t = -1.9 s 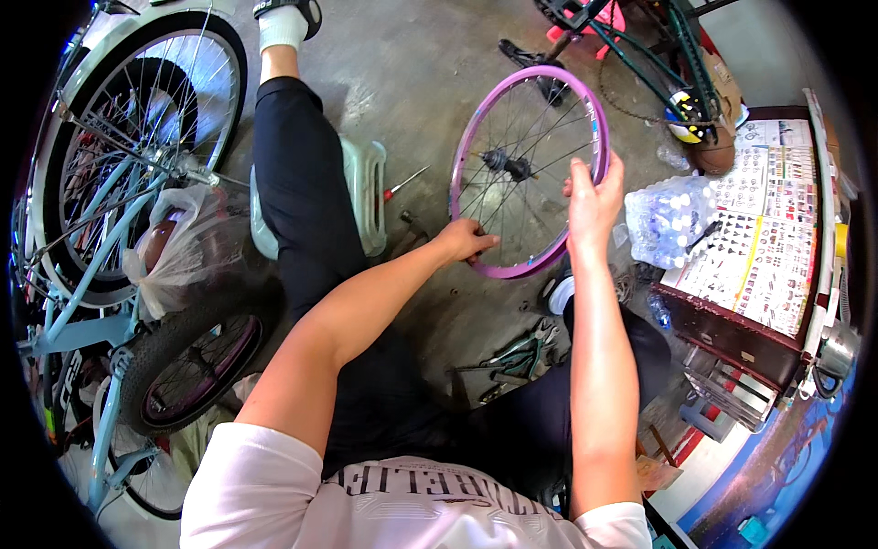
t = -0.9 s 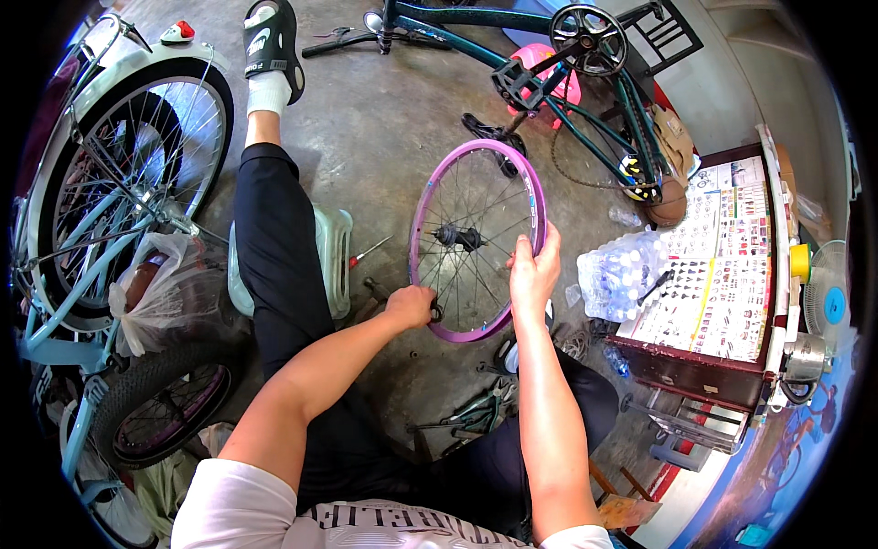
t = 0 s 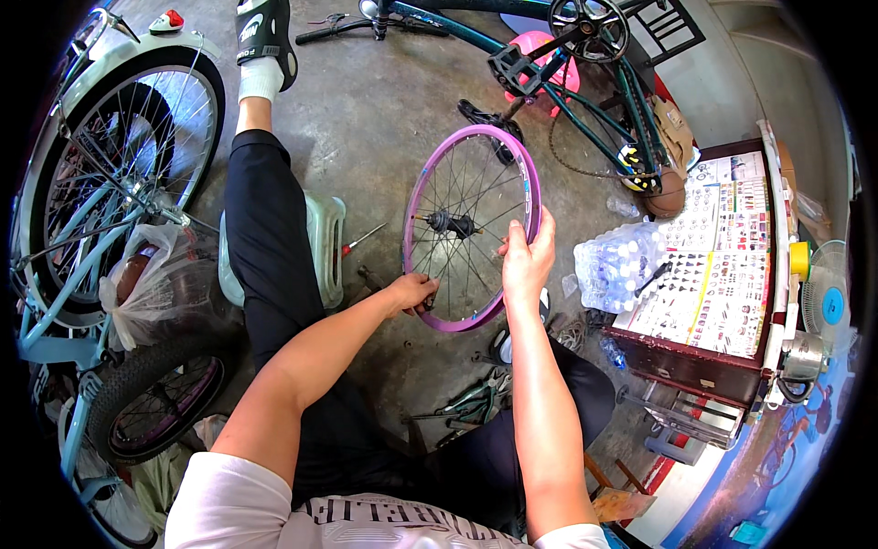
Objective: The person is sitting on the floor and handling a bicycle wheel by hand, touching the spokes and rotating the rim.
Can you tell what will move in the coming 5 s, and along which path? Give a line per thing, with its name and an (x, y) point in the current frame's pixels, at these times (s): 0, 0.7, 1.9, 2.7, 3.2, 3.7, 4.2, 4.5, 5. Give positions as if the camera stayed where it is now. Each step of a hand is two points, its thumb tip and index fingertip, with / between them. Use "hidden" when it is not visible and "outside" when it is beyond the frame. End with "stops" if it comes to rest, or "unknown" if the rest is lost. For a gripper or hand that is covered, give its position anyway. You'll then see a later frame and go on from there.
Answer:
small dark spoke wrench: (425, 299) (421, 293) (426, 292) (428, 296) (434, 294) (443, 288) stops
left hand: (440, 289)/(432, 296) (415, 298)/(416, 288) (442, 294)/(435, 291) (419, 298)/(425, 290) (425, 295)/(440, 289) (437, 292)/(444, 287) (443, 289)/(440, 285) (444, 297)/(444, 289) (440, 288)/(443, 282)

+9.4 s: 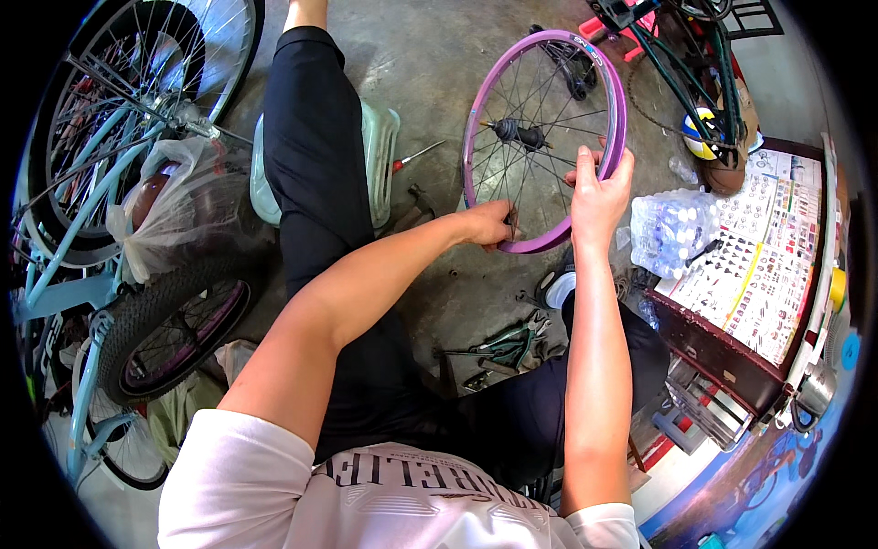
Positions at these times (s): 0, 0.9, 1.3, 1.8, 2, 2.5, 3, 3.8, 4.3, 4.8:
small dark spoke wrench: (510, 226) (509, 221) (507, 219) (505, 215) (510, 220) (503, 224) (500, 222) (496, 218) stops
left hand: (513, 234)/(511, 226) (516, 237)/(515, 226) (500, 227)/(507, 220) (499, 224)/(508, 215) (518, 235)/(515, 228) (490, 225)/(503, 217) (491, 222)/(500, 215) (512, 234)/(501, 223) (500, 228)/(491, 215) (500, 234)/(494, 214)
right hand: (584, 148)/(598, 138) (578, 149)/(595, 147) (584, 150)/(599, 143) (585, 151)/(599, 144) (579, 151)/(594, 143) (587, 153)/(600, 144) (585, 151)/(598, 145) (576, 154)/(590, 156) (580, 157)/(592, 166) (581, 164)/(595, 159)

